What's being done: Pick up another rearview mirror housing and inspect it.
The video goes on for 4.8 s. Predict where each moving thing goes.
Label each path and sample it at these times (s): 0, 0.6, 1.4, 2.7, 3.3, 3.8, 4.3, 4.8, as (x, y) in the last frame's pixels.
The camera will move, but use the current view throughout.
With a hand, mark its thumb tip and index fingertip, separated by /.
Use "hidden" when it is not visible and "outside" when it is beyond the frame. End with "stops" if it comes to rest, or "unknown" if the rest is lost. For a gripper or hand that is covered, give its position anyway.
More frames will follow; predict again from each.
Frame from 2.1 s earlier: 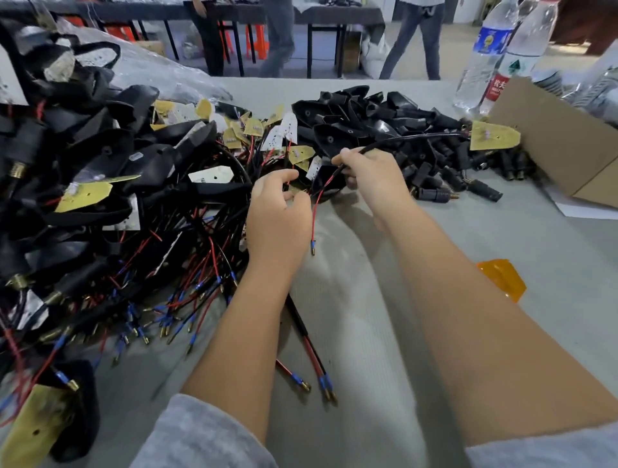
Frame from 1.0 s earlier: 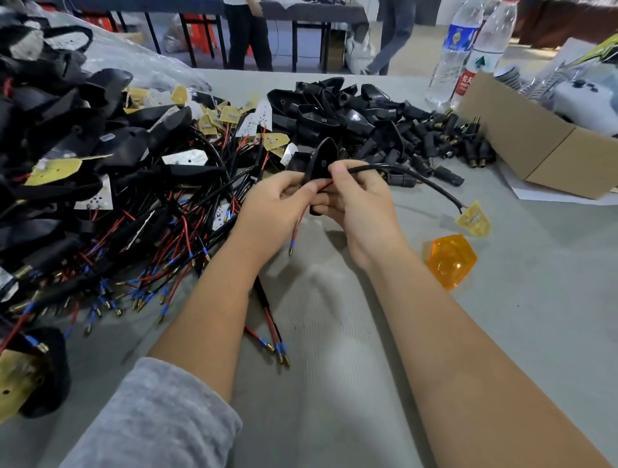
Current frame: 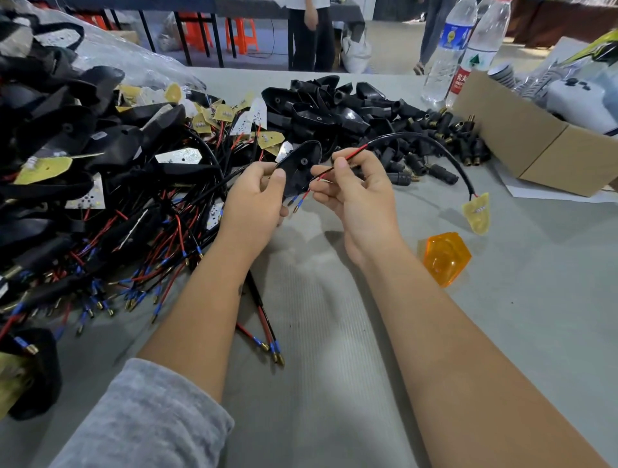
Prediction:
black plastic mirror housing: (299, 166) (306, 170) (313, 164) (313, 163) (316, 165) (286, 164) (285, 163) (279, 168)
LED board with black cable and red lead: (477, 212) (475, 213) (481, 214) (462, 224) (464, 227) (413, 229) (409, 220) (404, 208)
left hand: (276, 169)/(284, 169) (288, 178)/(289, 173) (300, 193)/(303, 172) (279, 164)/(290, 154) (291, 163)/(303, 141) (229, 157)/(251, 149) (216, 149)/(245, 147) (236, 147)/(249, 140)
right hand: (339, 161)/(334, 161) (329, 173)/(331, 172) (326, 175)/(335, 170) (330, 165)/(325, 165) (319, 170)/(314, 171) (339, 191)/(335, 167) (341, 181)/(329, 180) (318, 174)/(316, 176)

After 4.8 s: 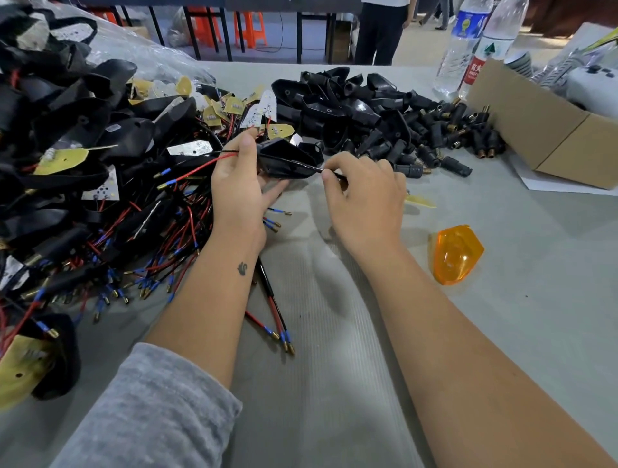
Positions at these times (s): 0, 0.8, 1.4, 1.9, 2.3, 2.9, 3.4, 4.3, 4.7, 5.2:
black plastic mirror housing: (289, 159) (290, 150) (277, 146) (312, 158) (330, 168) (302, 197) (294, 251) (311, 281) (324, 285) (328, 303)
LED board with black cable and red lead: (415, 200) (345, 175) (337, 162) (328, 169) (329, 173) (299, 195) (294, 248) (311, 268) (317, 276) (323, 325)
left hand: (246, 139)/(259, 131) (236, 141)/(261, 134) (222, 144)/(246, 141) (274, 145)/(297, 146) (283, 149)/(300, 158) (236, 148)/(257, 140) (302, 167)/(314, 172) (358, 205)/(374, 233) (348, 184)/(367, 230) (283, 161)/(303, 161)
right hand: (328, 166)/(326, 167) (340, 179)/(342, 145) (341, 162)/(336, 163) (332, 163)/(334, 165) (325, 167)/(354, 154) (298, 195)/(306, 197) (343, 145)/(321, 177) (367, 155)/(359, 165) (362, 150)/(364, 148) (312, 185)/(315, 184)

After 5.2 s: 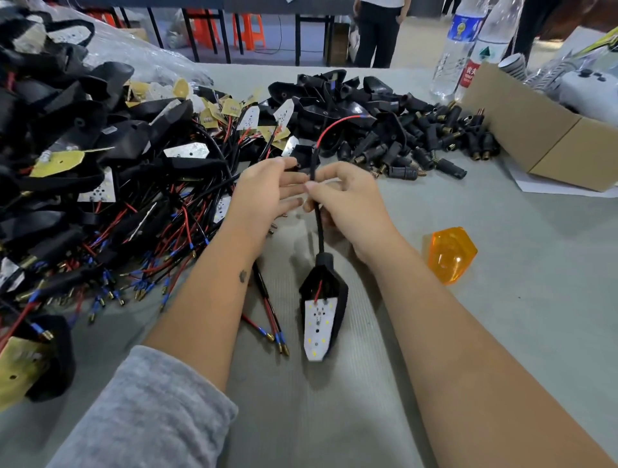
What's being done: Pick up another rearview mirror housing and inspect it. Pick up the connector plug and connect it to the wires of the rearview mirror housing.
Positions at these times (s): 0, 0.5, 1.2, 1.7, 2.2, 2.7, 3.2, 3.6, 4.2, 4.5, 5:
black plastic mirror housing: (323, 304) (345, 325) (359, 322) (355, 324) (361, 332) (361, 330) (361, 331) (363, 332) (362, 331) (364, 335) (368, 342)
LED board with black cable and red lead: (319, 326) (353, 339) (365, 327) (355, 332) (362, 340) (363, 338) (364, 338) (365, 339) (365, 338) (366, 342) (369, 350)
black cylindrical connector plug: hidden (359, 168) (359, 168) (359, 168) (359, 168) (358, 179) (348, 164) (356, 155) (343, 159) (345, 160) (327, 162)
left hand: (280, 164)/(299, 164) (256, 144)/(274, 147) (253, 136)/(271, 148) (269, 164)/(288, 168) (279, 175)/(288, 168) (283, 177)/(288, 163) (301, 162)/(304, 171) (300, 159)/(304, 178) (291, 153)/(296, 172) (304, 156)/(307, 166) (298, 161)/(303, 169)
right hand: (308, 187)/(311, 186) (287, 211)/(288, 212) (275, 218)/(275, 224) (328, 179)/(324, 180) (347, 187)/(353, 175) (346, 192)/(345, 174) (351, 161)/(358, 159) (367, 148)/(353, 160) (350, 159)/(346, 151) (352, 151)/(343, 158) (336, 162)/(329, 157)

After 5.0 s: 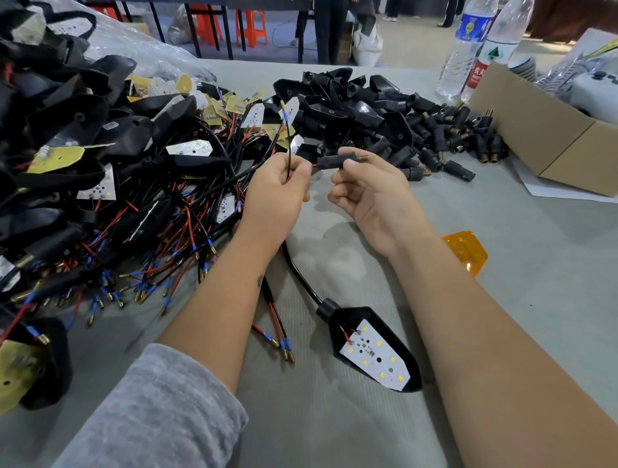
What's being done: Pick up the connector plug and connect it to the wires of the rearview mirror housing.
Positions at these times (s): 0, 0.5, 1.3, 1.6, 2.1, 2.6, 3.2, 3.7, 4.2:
black plastic mirror housing: (374, 347) (374, 350) (375, 350) (374, 352) (393, 364) (394, 363) (407, 373) (407, 369) (401, 359)
LED board with black cable and red lead: (375, 355) (375, 359) (374, 357) (374, 358) (398, 368) (395, 359) (410, 377) (408, 368) (402, 356)
black cylindrical connector plug: (335, 161) (323, 173) (319, 177) (326, 175) (346, 171) (348, 169) (352, 166) (348, 167) (334, 170)
left hand: (304, 160)/(309, 169) (305, 161)/(316, 174) (279, 150)/(296, 153) (255, 145)/(280, 142) (293, 167)/(304, 160) (301, 178)/(315, 175) (307, 170)/(320, 164) (309, 172)/(322, 172) (308, 171)/(312, 169)
right hand: (343, 162)/(336, 156) (334, 159)/(322, 170) (343, 160)/(328, 159) (350, 162)/(336, 161) (367, 164)/(352, 159) (370, 162)/(355, 158) (372, 159)/(358, 155) (369, 159)/(355, 156) (360, 157)/(346, 157)

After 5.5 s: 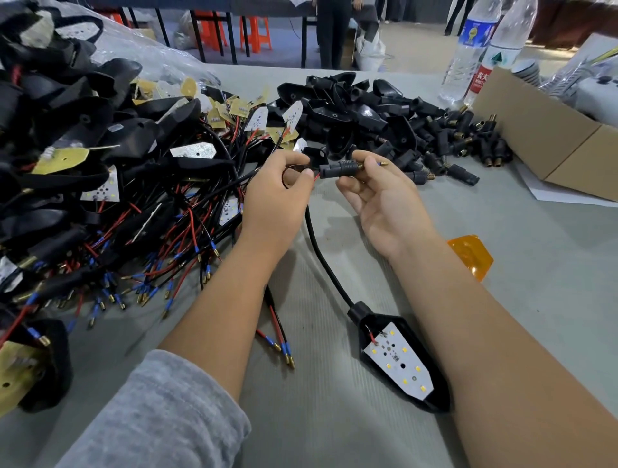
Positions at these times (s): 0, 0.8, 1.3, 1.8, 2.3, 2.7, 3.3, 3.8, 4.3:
black plastic mirror housing: (402, 359) (402, 358) (402, 359) (404, 366) (392, 351) (393, 350) (395, 359) stops
LED board with black cable and red lead: (399, 362) (401, 364) (399, 364) (402, 370) (390, 349) (391, 353) (393, 365) stops
left hand: (306, 168)/(311, 164) (308, 173)/(316, 172) (308, 172)/(313, 173) (309, 170)/(310, 172) (313, 185)/(308, 153) (317, 185)/(324, 175) (319, 185)/(327, 167) (314, 182)/(323, 165) (318, 180)/(331, 172)
right hand: (364, 163)/(351, 158) (358, 163)/(347, 159) (349, 169)/(347, 159) (343, 172)/(340, 162) (349, 170)/(347, 163) (355, 164)/(354, 163) (365, 155)/(356, 160) (360, 156)/(353, 162) (361, 159)/(350, 162)

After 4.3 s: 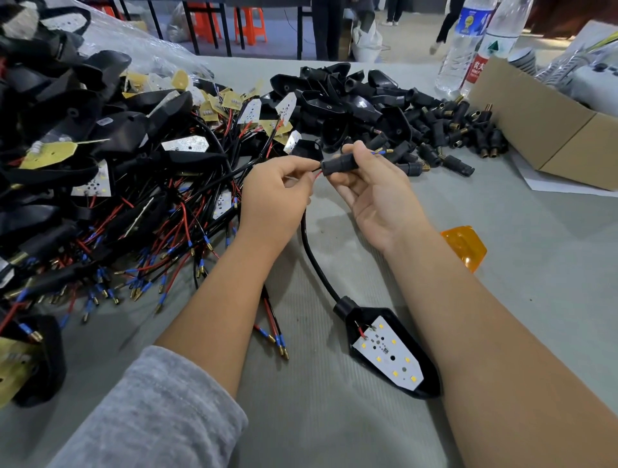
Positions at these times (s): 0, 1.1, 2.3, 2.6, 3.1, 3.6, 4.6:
black plastic mirror housing: (390, 350) (385, 347) (379, 342) (369, 330) (346, 327) (340, 329) (333, 310)
LED board with black cable and red lead: (388, 353) (382, 346) (375, 343) (367, 331) (342, 328) (336, 331) (330, 313)
black cylindrical connector plug: (339, 165) (334, 163) (335, 172) (352, 163) (350, 166) (355, 167) (343, 172)
left hand: (311, 172)/(323, 163) (321, 170)/(320, 167) (321, 181)/(327, 178) (328, 188)/(330, 183) (327, 179)/(337, 180) (328, 177)/(341, 182) (324, 178)/(328, 199)
right hand: (353, 150)/(342, 154) (340, 155)/(335, 155) (337, 156)/(336, 165) (359, 147)/(353, 155) (353, 148)/(346, 166) (352, 155)/(346, 163) (341, 161)/(338, 166)

